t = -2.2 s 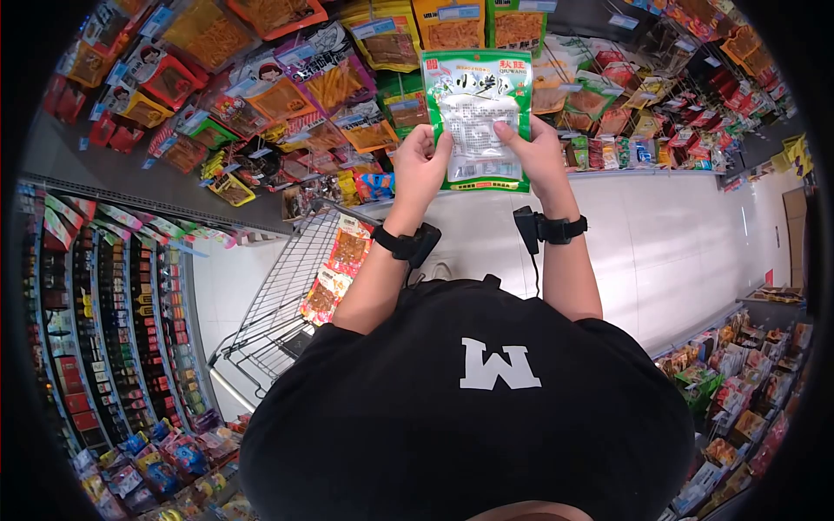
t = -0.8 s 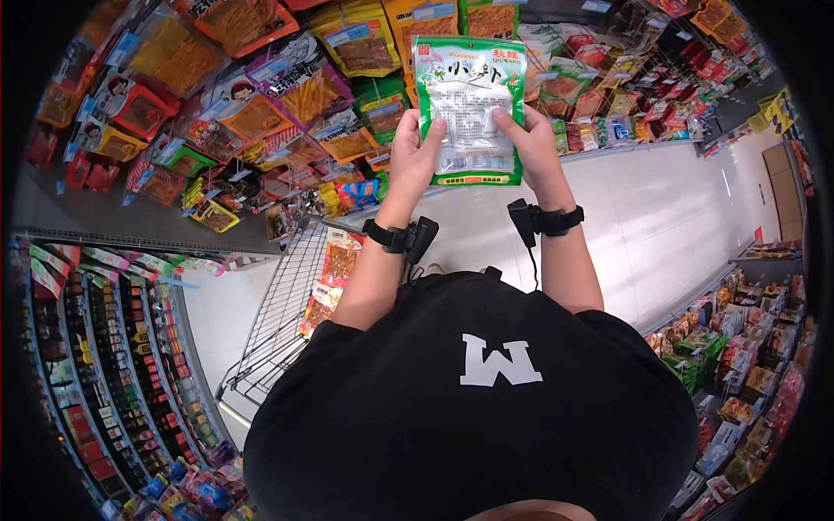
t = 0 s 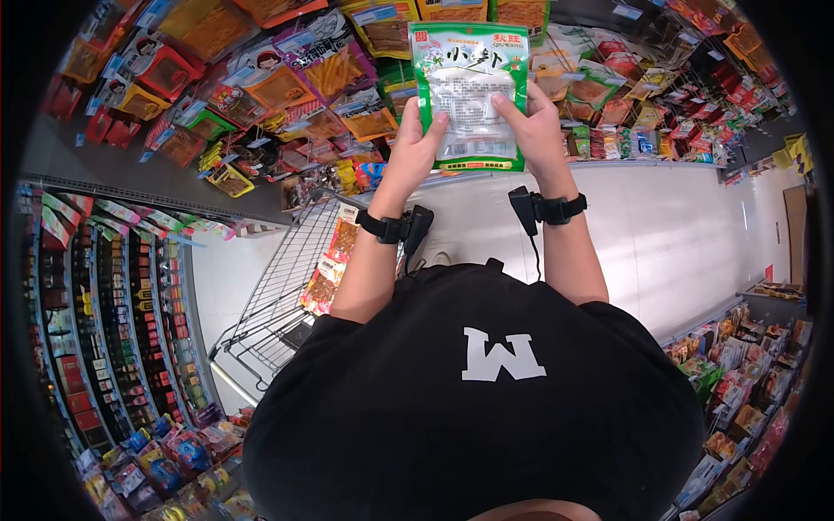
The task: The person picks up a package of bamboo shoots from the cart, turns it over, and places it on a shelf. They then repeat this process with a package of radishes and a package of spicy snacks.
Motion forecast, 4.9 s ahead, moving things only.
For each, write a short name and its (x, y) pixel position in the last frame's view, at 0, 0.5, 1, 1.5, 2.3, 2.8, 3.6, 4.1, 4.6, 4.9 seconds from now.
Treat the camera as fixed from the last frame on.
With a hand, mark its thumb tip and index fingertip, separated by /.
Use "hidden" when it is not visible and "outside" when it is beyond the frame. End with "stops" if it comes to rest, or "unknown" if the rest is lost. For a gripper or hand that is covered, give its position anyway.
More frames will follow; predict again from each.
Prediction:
green-bordered radish package: (470, 98) (462, 99) (493, 60) (436, 8) outside outside hidden hidden hidden hidden
left hand: (448, 113)/(443, 98) (447, 117)/(435, 103) (464, 119)/(452, 81) (419, 24)/(404, 5) outside outside unknown
right hand: (496, 97)/(497, 79) (490, 97)/(509, 64) (502, 74)/(488, 61) (464, 5)/outside outside outside unknown

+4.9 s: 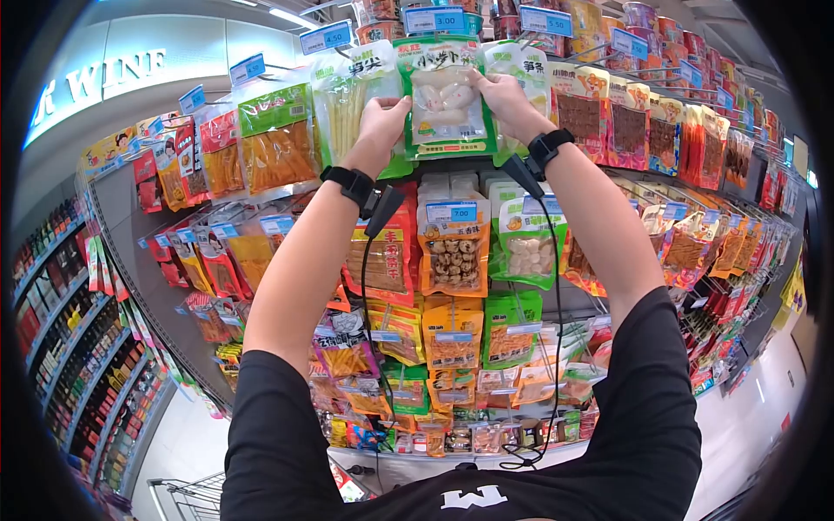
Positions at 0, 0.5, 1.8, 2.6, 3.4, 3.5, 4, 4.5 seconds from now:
green-bordered radish package: (446, 98) (433, 113) hidden hidden hidden hidden hidden hidden
left hand: (411, 103)/(400, 105) (296, 285)/(297, 262) outside outside outside outside outside outside
right hand: (470, 75)/(469, 89) (503, 227)/(500, 206) (454, 472)/(455, 475) outside (347, 494)/(344, 495) (350, 501)/(349, 502) (359, 500)/(358, 502) (360, 498)/(358, 500)

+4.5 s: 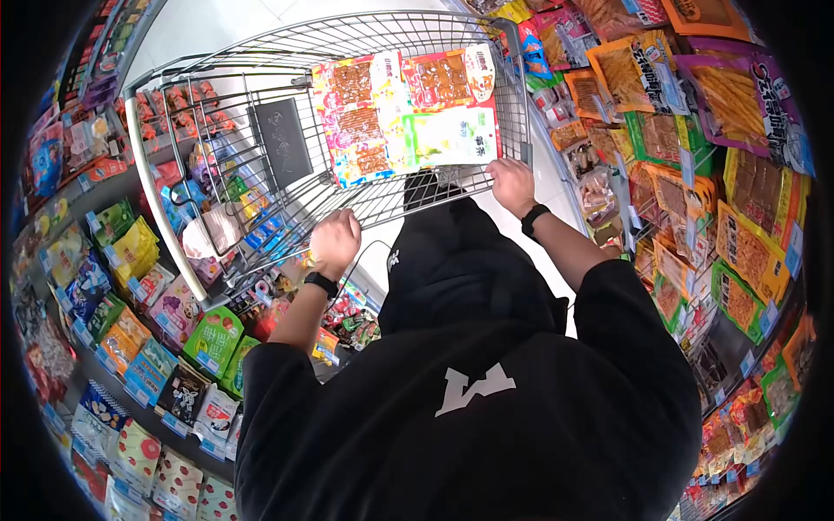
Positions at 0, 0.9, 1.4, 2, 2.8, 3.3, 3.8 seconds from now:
white and green bamboo shoot package: (450, 138) (450, 138) (450, 138) (448, 136) (447, 137) (437, 129) (425, 211)
left hand: (352, 215)/(350, 219) (353, 216)/(349, 212) (385, 109)/(387, 111) (412, 134)/(412, 135) (408, 140)/(409, 138) (376, 130)/(380, 116) (352, 221)/(368, 184)
right hand: (500, 173)/(493, 173) (497, 171)/(493, 171) (476, 131)/(483, 124) (477, 130)/(491, 119) (476, 126)/(478, 127) (491, 107)/(485, 97) (581, 161)/(557, 111)

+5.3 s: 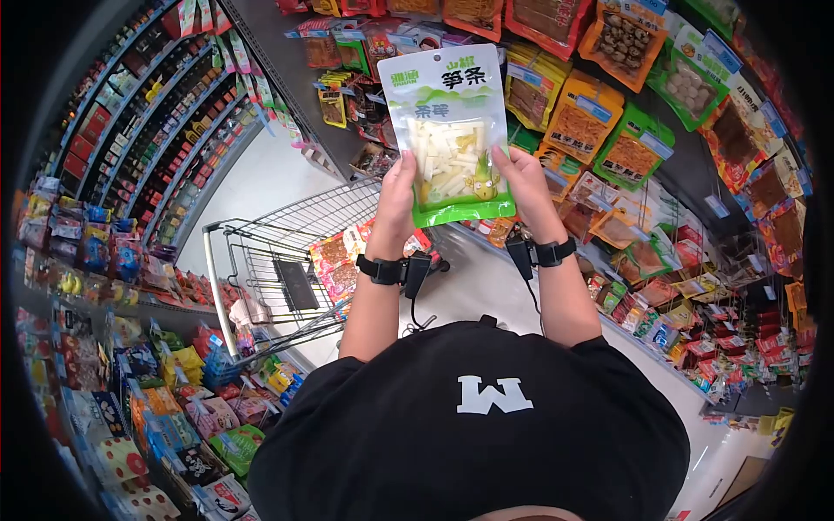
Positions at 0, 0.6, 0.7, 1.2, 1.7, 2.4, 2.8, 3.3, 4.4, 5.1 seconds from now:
white and green bamboo shoot package: (448, 135) (421, 152) (419, 154) (430, 160) (440, 164) (436, 170) (439, 172) (448, 147) (463, 155) (476, 155)
left hand: (408, 150)/(436, 146) (374, 168)/(403, 158) (374, 171)/(403, 161) (386, 173)/(415, 165) (394, 175)/(423, 168) (392, 182)/(419, 175) (398, 184)/(425, 176) (439, 184)/(454, 165) (439, 200)/(436, 176) (443, 199)/(450, 187)
right hand: (494, 148)/(482, 151) (474, 155)/(457, 161) (474, 157)/(457, 163) (480, 164)/(465, 169) (481, 174)/(471, 178) (474, 183)/(469, 185) (479, 184)/(472, 185) (465, 185)/(479, 159) (502, 183)/(488, 170) unknown

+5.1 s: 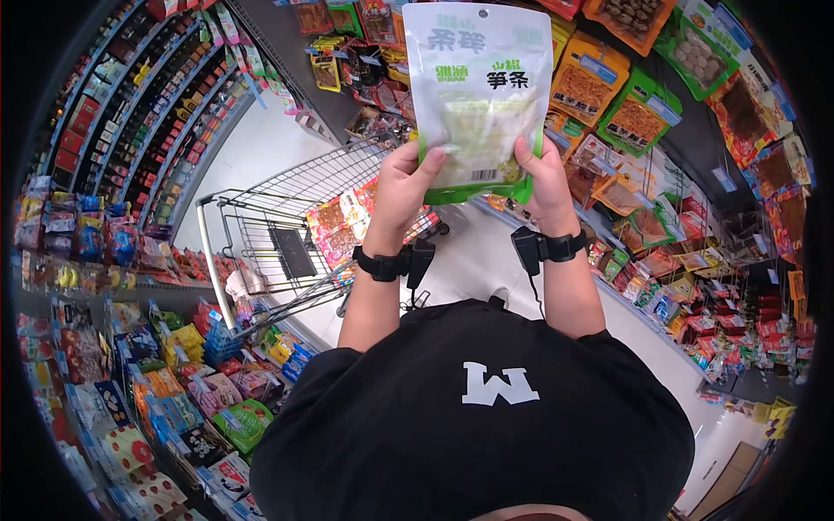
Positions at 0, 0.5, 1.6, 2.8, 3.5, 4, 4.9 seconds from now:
white and green bamboo shoot package: (477, 104) (468, 104) (476, 106) (402, 118) (351, 136) (362, 134) (371, 112)
left hand: (442, 151)/(450, 139) (423, 133)/(441, 140) (425, 137)/(445, 145) (351, 150)/(375, 157) (312, 174)/(331, 182) (323, 168)/(341, 175) (339, 163)/(353, 152)

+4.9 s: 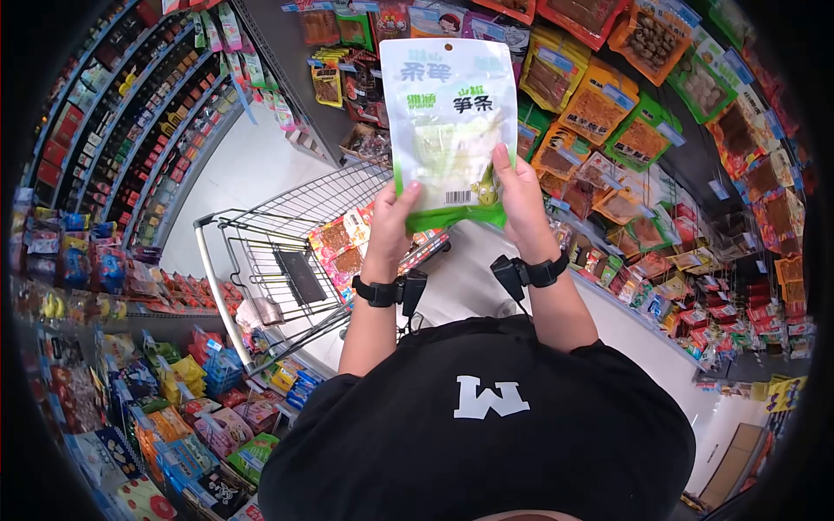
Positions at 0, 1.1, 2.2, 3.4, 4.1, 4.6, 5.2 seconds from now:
white and green bamboo shoot package: (451, 133) (485, 131) (555, 109) (582, 152) (683, 164) (730, 149) hidden
left hand: (417, 185)/(425, 173) (485, 203)/(474, 169) (552, 183)/(542, 161) (566, 191)/(556, 170) (663, 170)/(654, 178) (713, 142)/(707, 149) (753, 66)/(748, 75)
right hand: (502, 145)/(476, 150) (506, 191)/(518, 157) (571, 175)/(585, 134) (603, 184)/(596, 170) (705, 192)/(691, 182) (744, 181)/(734, 170) unknown

